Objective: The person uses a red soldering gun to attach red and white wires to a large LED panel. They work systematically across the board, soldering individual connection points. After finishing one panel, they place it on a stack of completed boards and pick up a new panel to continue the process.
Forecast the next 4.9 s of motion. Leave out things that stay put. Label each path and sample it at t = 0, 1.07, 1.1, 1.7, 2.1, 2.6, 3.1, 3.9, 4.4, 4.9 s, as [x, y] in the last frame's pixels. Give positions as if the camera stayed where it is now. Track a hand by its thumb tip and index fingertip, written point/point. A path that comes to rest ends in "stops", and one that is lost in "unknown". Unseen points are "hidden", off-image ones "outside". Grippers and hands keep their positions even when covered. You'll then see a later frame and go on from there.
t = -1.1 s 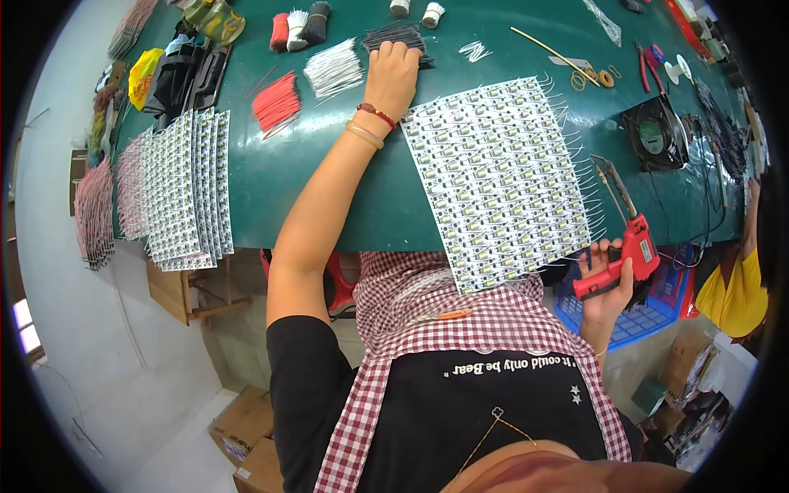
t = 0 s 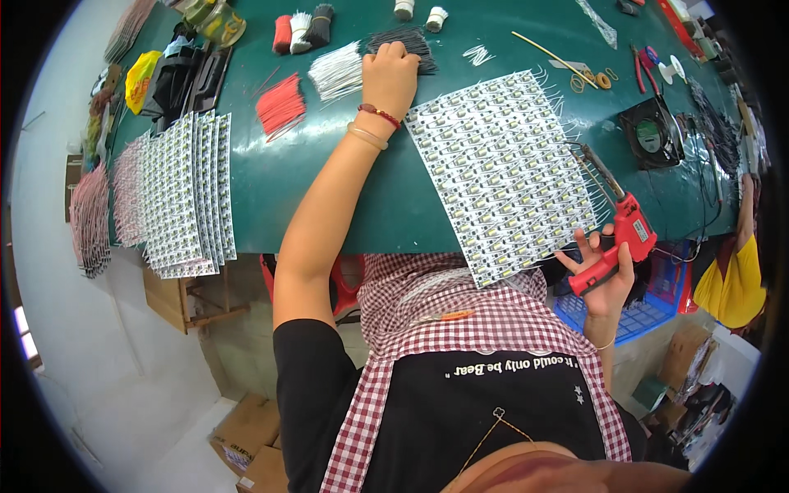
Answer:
red soldering gun: [627, 227] [642, 211] [639, 214] [623, 211] [634, 229] [650, 234] [647, 234] [642, 226] [634, 250] [617, 211]
small bunch of black wires: hidden [376, 118] [374, 118] hidden hidden hidden [483, 61] [471, 54] [461, 62] hidden
small bunch of white wires: [477, 54] [477, 54] [477, 54] [477, 54] [477, 54] [469, 45] [465, 42] [471, 33] [463, 31] [463, 31]
left hand: [413, 63]/[414, 62] [383, 122]/[395, 119] [380, 124]/[393, 123] [451, 195]/[456, 189] [468, 142]/[478, 133] [476, 63]/[475, 52] [473, 65]/[476, 56] [459, 51]/[463, 50] [456, 68]/[462, 63] [458, 258]/[462, 251]
right hand: [626, 245]/[608, 232] [640, 235]/[618, 220] [638, 237]/[616, 223] [621, 227]/[603, 216] [631, 244]/[613, 231] [644, 248]/[629, 235] [640, 246]/[626, 234] [637, 240]/[622, 228] [628, 262]/[612, 248] [616, 229]/[597, 219]

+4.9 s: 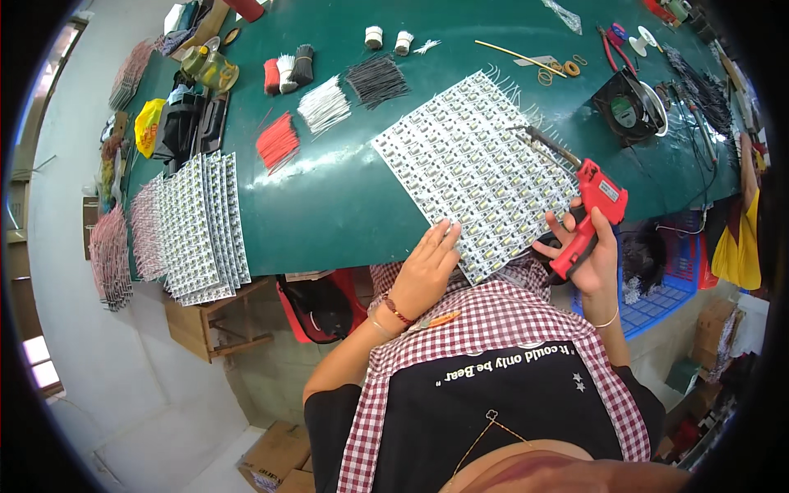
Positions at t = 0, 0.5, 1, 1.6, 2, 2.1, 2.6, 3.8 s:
red soldering gun: [597, 191] [603, 165] [604, 181] [569, 197] [505, 221] [493, 226] [478, 233] [611, 195]
LED panel with white wires: [477, 174] [474, 162] [486, 151] [495, 157] stops
small bunch of black wires: hidden hidden hidden [404, 211] [450, 240] hidden hidden [428, 219]
left hand: [449, 260]/[453, 253] [462, 229]/[465, 216] [456, 232]/[458, 212] [417, 217]/[420, 214] [447, 247]/[447, 244] [456, 252]/[457, 238] [459, 256]/[459, 249] [422, 226]/[426, 221]
right hand: [598, 209]/[578, 203] [601, 178]/[586, 175] [591, 193]/[580, 187] [552, 230]/[539, 224] [500, 260]/[502, 223] [493, 261]/[496, 220] [485, 261]/[484, 225] [601, 228]/[576, 203]

